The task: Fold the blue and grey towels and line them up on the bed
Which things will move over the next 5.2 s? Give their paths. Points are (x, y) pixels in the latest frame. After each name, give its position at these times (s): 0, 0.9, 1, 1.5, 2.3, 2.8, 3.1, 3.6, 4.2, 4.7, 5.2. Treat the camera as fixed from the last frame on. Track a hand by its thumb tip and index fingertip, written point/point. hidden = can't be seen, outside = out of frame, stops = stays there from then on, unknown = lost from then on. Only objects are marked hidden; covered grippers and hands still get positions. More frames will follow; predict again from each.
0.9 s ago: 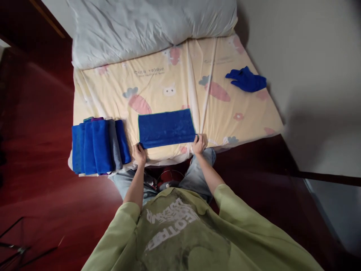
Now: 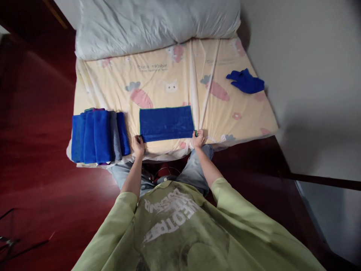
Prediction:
blue towel with green trim: (166, 124) (166, 125) (166, 124) (166, 132) (165, 130) (165, 130) (166, 131) (165, 130) (166, 134) stops
left hand: (140, 137)/(140, 136) (142, 141)/(148, 136) (141, 142)/(147, 137) (140, 149)/(142, 144) (138, 140)/(138, 140) (139, 141)/(137, 140) (139, 143)/(140, 143) (143, 144)/(143, 140) (139, 150)/(143, 144) (138, 142)/(138, 140) (139, 143)/(139, 141)
right hand: (195, 131)/(196, 131) (193, 135)/(186, 132) (194, 135)/(187, 132) (195, 141)/(192, 138) (192, 132)/(192, 133) (192, 132)/(193, 132) (194, 135)/(194, 132) (193, 139)/(189, 133) (196, 141)/(190, 136) (195, 135)/(195, 138) (193, 134)/(194, 138)

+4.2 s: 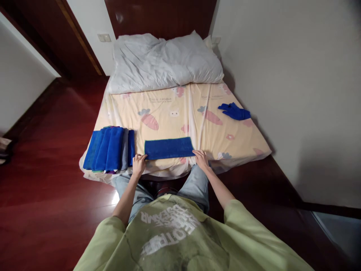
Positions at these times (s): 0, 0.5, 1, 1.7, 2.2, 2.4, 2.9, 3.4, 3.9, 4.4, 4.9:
blue towel with green trim: (169, 148) (169, 150) (169, 150) (169, 150) (169, 152) (169, 151) (169, 150) (169, 150) (172, 152) (154, 154) (142, 149)
left hand: (145, 161)/(149, 156) (144, 154)/(144, 152) (145, 155)/(145, 154) (148, 159)/(153, 154) (146, 157)/(149, 152) (146, 152)/(147, 148) (145, 148)/(146, 146) (151, 155)/(153, 152) (151, 163)/(155, 161) (149, 183)/(155, 178) (145, 173)/(150, 168)
right hand: (196, 156)/(190, 152) (194, 150)/(195, 153) (193, 150)/(194, 154) (192, 155)/(188, 150) (193, 153)/(191, 151) (192, 149)/(192, 148) (191, 145)/(190, 145) (188, 152)/(186, 148) (191, 147)/(186, 146) (156, 133)/(153, 135) (136, 129)/(135, 131)

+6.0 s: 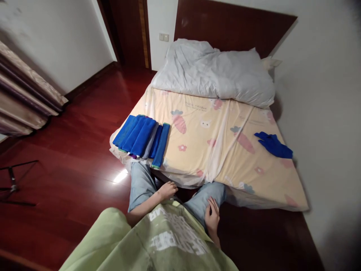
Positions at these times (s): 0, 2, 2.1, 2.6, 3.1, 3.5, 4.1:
plain royal blue towel: (274, 145) (274, 145) (272, 147) (259, 159) (229, 185) (214, 187) (193, 182)

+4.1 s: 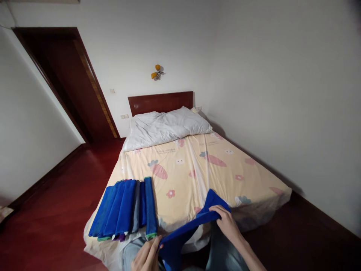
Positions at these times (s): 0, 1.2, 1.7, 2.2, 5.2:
plain royal blue towel: (192, 224) (197, 227) (201, 201) (208, 176) (202, 186)
left hand: (157, 248)/(163, 238) (139, 237)/(146, 224) (129, 191)/(132, 188) (136, 163)/(134, 161) (166, 205)/(167, 209)
right hand: (221, 221)/(208, 210) (255, 219)/(252, 217) unknown

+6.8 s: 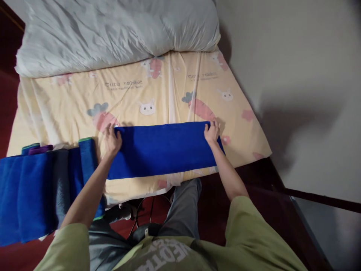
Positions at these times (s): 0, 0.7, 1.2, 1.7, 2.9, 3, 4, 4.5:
left hand: (121, 133)/(118, 125) (129, 137)/(120, 129) (126, 161)/(119, 151) (125, 168)/(116, 158) (129, 255)/(136, 243) (125, 257)/(133, 247) (126, 254)/(133, 248) (153, 160)/(158, 159)
right hand: (205, 125)/(207, 119) (204, 127)/(211, 123) (202, 151)/(208, 142) (213, 154)/(220, 147) (183, 216)/(178, 210) (184, 218)/(179, 213) (170, 177)/(170, 178) (170, 174)/(168, 172)

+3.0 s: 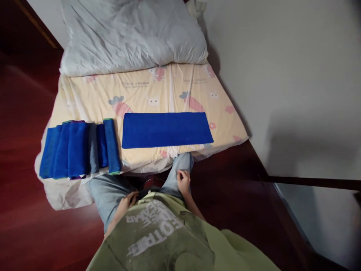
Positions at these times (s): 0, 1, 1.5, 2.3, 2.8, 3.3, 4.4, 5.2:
plain royal blue towel: (166, 129) (166, 129) (167, 129) (167, 131) (167, 131) (168, 130) (174, 88) (139, 83)
left hand: (136, 198)/(141, 196) (136, 197)/(141, 197) (158, 133)/(161, 133) (169, 114)/(166, 114) (168, 111)/(166, 114) (168, 110)/(166, 112) (125, 15)/(128, 36) outside
right hand: (179, 174)/(176, 173) (170, 147)/(170, 148) (170, 147)/(168, 146) (170, 147)/(168, 146) (169, 147)/(168, 145) (172, 149)/(169, 148) (241, 67)/(234, 82) outside/(222, 21)

